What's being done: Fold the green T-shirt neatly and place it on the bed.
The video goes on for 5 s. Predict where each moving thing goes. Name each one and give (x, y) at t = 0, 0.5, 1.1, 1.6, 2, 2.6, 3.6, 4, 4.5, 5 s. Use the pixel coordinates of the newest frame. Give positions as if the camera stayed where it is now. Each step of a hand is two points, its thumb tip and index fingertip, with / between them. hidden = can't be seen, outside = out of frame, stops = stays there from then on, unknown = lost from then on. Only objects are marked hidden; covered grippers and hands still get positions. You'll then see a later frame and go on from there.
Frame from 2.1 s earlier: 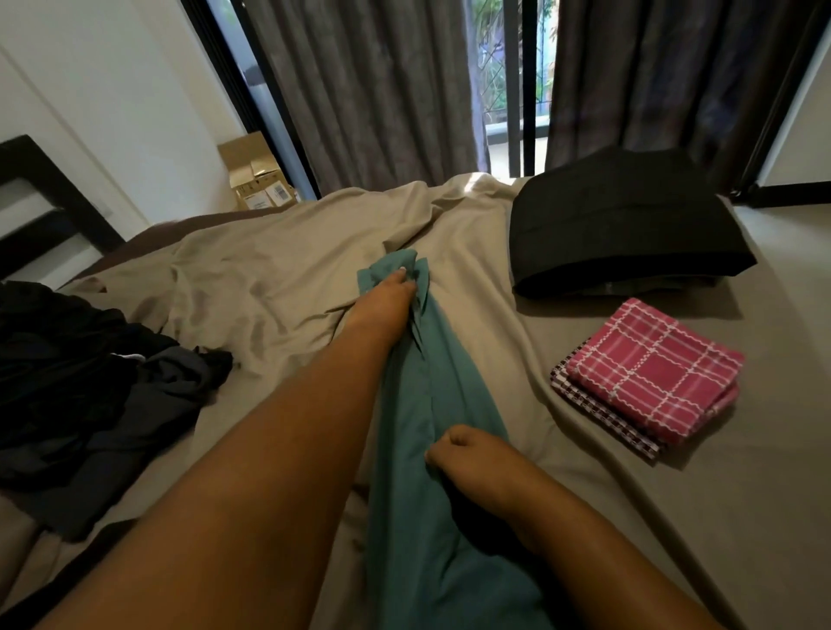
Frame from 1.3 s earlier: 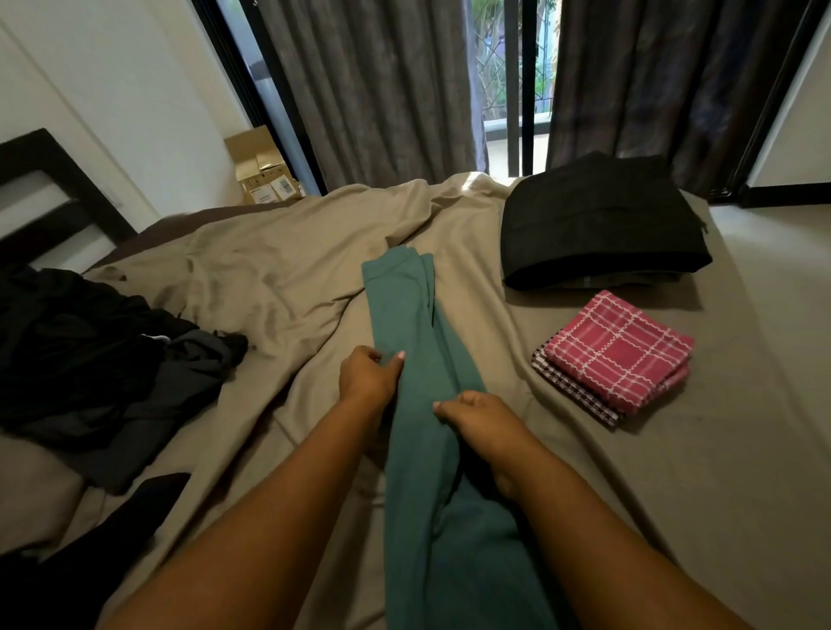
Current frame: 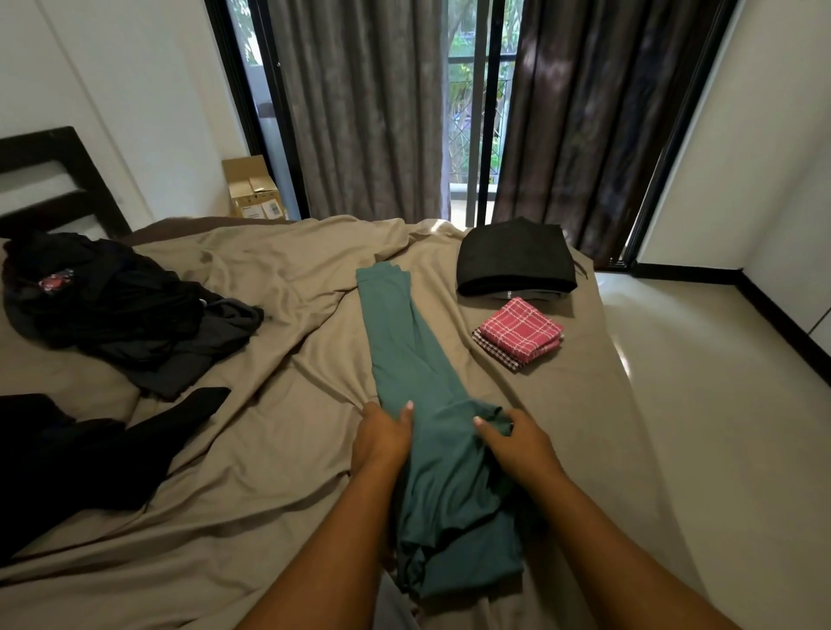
green T-shirt: (439, 429) (441, 421) (437, 447) (439, 429) (443, 463) (420, 393) (405, 385) (421, 398) (411, 371) (411, 365)
left hand: (408, 411)/(383, 420) (435, 428)/(421, 383) (433, 586)/(456, 488) (434, 506)/(434, 507) (441, 493)/(440, 497) (409, 408)/(395, 403) (415, 458)/(416, 457) (396, 340)/(390, 351) (381, 350)/(366, 355) (389, 344)/(369, 345)
right hand: (475, 424)/(490, 430) (470, 440)/(484, 404) (481, 599)/(476, 493) (508, 495)/(489, 459) (518, 492)/(518, 490) (468, 401)/(475, 383) (481, 462)/(475, 456) (463, 332)/(464, 335) (425, 334)/(446, 335) (441, 332)/(457, 329)

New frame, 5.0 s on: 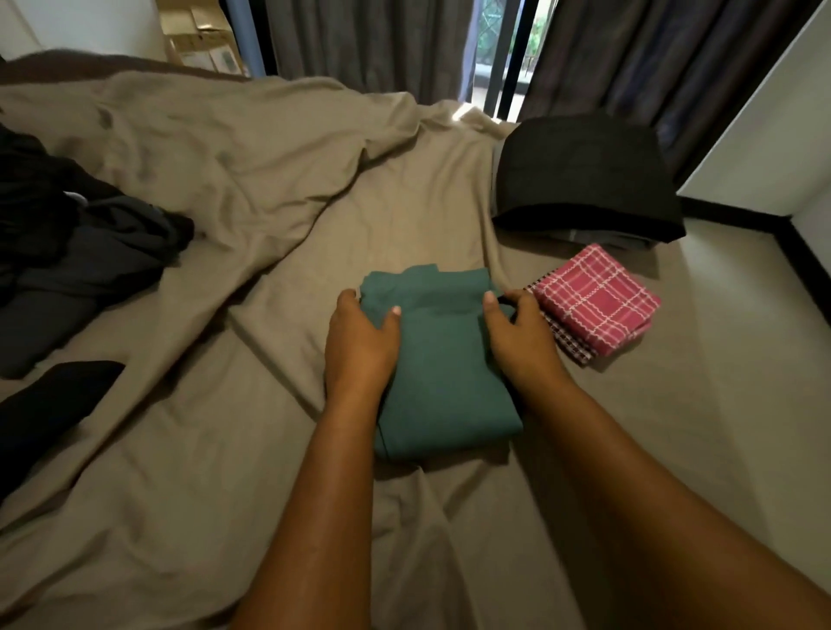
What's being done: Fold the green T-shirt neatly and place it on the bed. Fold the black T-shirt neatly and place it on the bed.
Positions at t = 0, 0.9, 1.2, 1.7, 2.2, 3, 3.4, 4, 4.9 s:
green T-shirt: (439, 364) (514, 318) (563, 357) (562, 383) (559, 378) (523, 475) stops
black T-shirt with small logo: (45, 409) (45, 409) (45, 409) (45, 409) (45, 409) (45, 409) (45, 409) outside hidden
left hand: (395, 306)/(360, 301) (426, 253)/(432, 288) (479, 314)/(496, 319) (493, 329)/(469, 326) (545, 374)/(526, 327) outside outside outside unknown
right hand: (481, 295)/(500, 287) (592, 234)/(545, 244) (683, 297)/(618, 297) (660, 385)/(645, 397) (565, 411)/(587, 358) outside outside outside unknown

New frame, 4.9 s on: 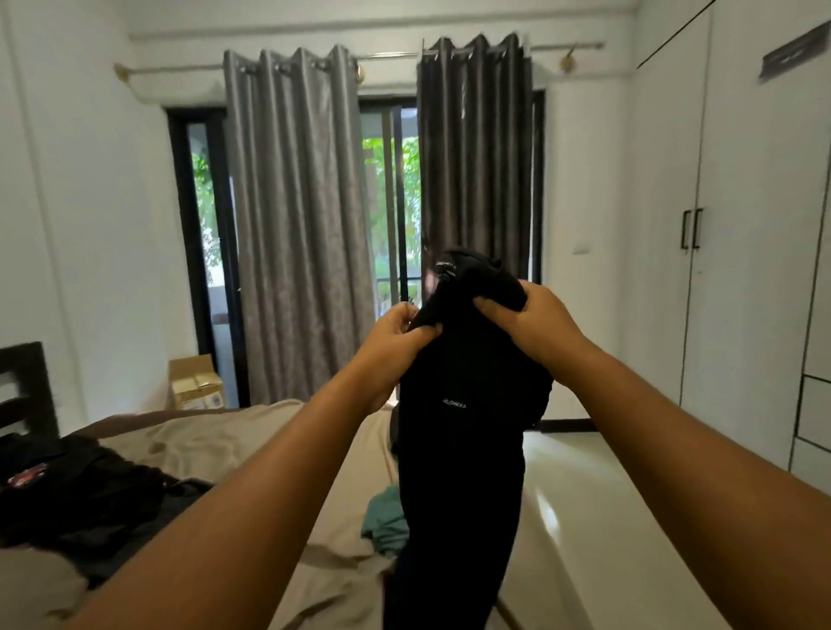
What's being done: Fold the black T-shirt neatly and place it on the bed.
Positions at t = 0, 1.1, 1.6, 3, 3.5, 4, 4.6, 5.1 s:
black T-shirt with small logo: (465, 435) (484, 389) (437, 403) (301, 277) (326, 463) (339, 557) (324, 557) (310, 565)
left hand: (441, 325)/(431, 328) (381, 283)/(379, 285) (297, 298)/(300, 299) (189, 217)/(195, 210) (172, 527)/(174, 500) outside (441, 571)/(416, 532) (363, 500)/(388, 524)
right hand: (473, 298)/(480, 294) (474, 210)/(473, 231) (495, 270)/(496, 268) (402, 219)/(392, 206) (438, 479)/(426, 455) (470, 617)/(464, 571) (473, 523)/(465, 531) (392, 585)/(385, 525)

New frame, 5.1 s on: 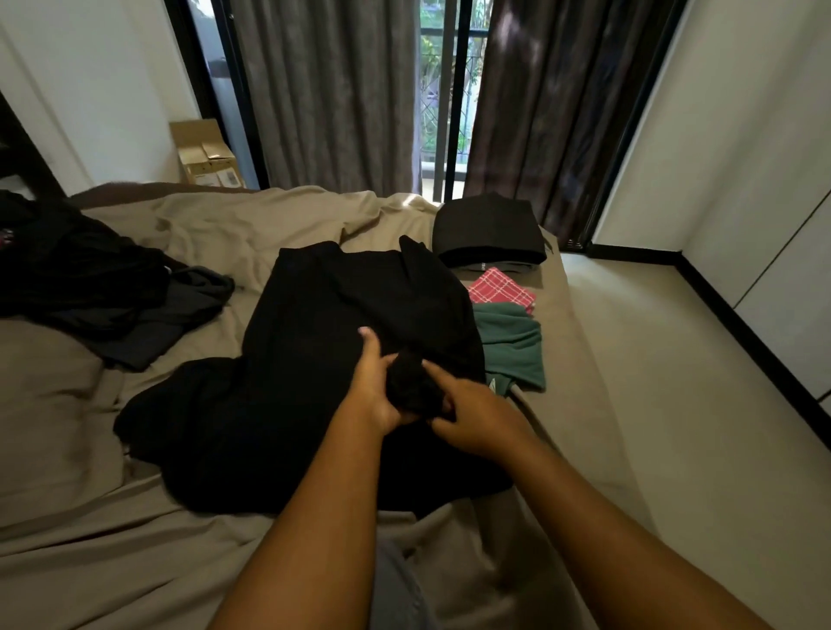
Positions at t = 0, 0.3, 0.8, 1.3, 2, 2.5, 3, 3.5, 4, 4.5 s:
black T-shirt with small logo: (338, 383) (331, 379) (333, 377) (336, 364) (351, 375) (382, 369) (390, 363) (386, 366) (371, 369) (368, 341)
left hand: (403, 330)/(431, 359) (397, 390)/(383, 387) (426, 397)/(434, 362) (384, 392)/(370, 361) (177, 411)/(156, 430) (389, 454)/(401, 402) (389, 426)/(376, 391) (394, 431)/(372, 401) (454, 349)/(438, 339) (445, 334)/(437, 333)
right hand: (432, 423)/(427, 360) (463, 449)/(459, 413) (427, 424)/(434, 383) (369, 429)/(376, 359) (334, 467)/(339, 396) (421, 377)/(417, 375) (415, 392)/(421, 367) (416, 414)/(420, 383) (441, 286)/(453, 286) (419, 262)/(421, 264)

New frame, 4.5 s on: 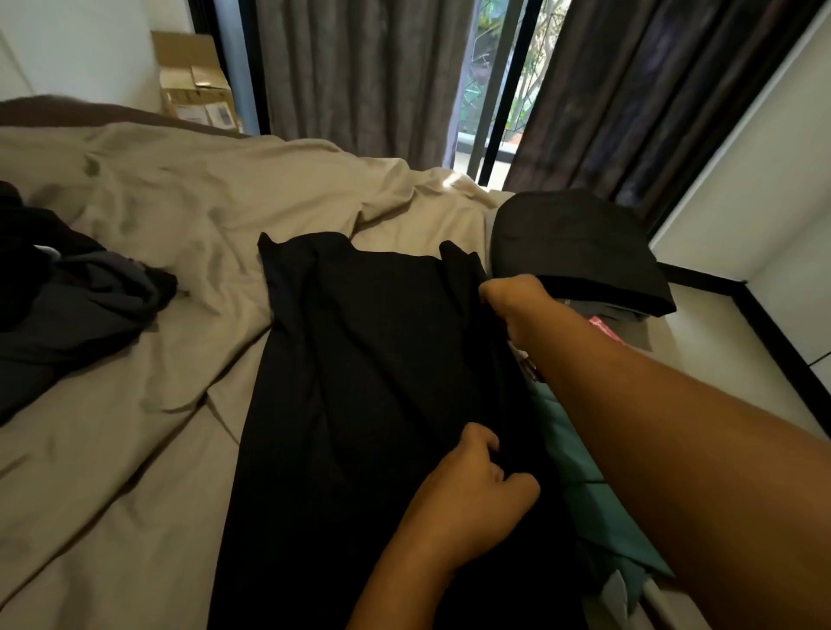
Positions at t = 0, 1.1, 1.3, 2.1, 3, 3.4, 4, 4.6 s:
black T-shirt with small logo: (383, 429) (362, 417) (356, 419) (395, 447) (418, 461) (418, 442) (412, 488) (396, 537)
left hand: (542, 477)/(514, 453) (463, 426)/(443, 432) (439, 413)/(422, 406) (321, 396)/(291, 377) (355, 392)/(361, 387) (358, 392)/(363, 388) (374, 425)/(374, 397) outside/(430, 569)
right hand: (477, 292)/(479, 295) (419, 255)/(424, 259) (407, 253)/(416, 259) (298, 303)/(319, 301) (357, 264)/(361, 268) (384, 262)/(382, 238) (382, 358)/(390, 328) outside

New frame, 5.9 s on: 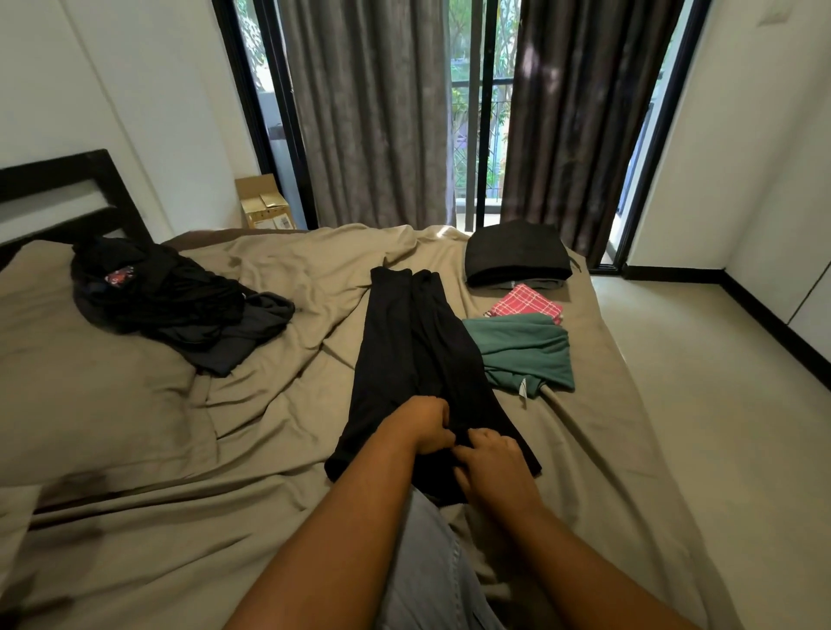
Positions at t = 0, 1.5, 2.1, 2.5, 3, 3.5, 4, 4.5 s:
black T-shirt with small logo: (418, 377) (419, 388) (419, 407) (421, 357) (423, 359) (418, 355) (417, 328) (412, 330)
left hand: (452, 432)/(445, 425) (329, 423)/(352, 416) (308, 469)/(328, 473) (335, 332)/(334, 339) (360, 345)/(357, 353) (358, 337)/(358, 347) (361, 273)/(362, 266) (377, 291)/(370, 301)
right hand: (450, 465)/(446, 450) (528, 420)/(509, 406) (538, 464)/(533, 468) (510, 319)/(506, 326) (493, 337)/(499, 334) (487, 327)/(484, 323) (477, 272)/(474, 265) (450, 279)/(459, 293)

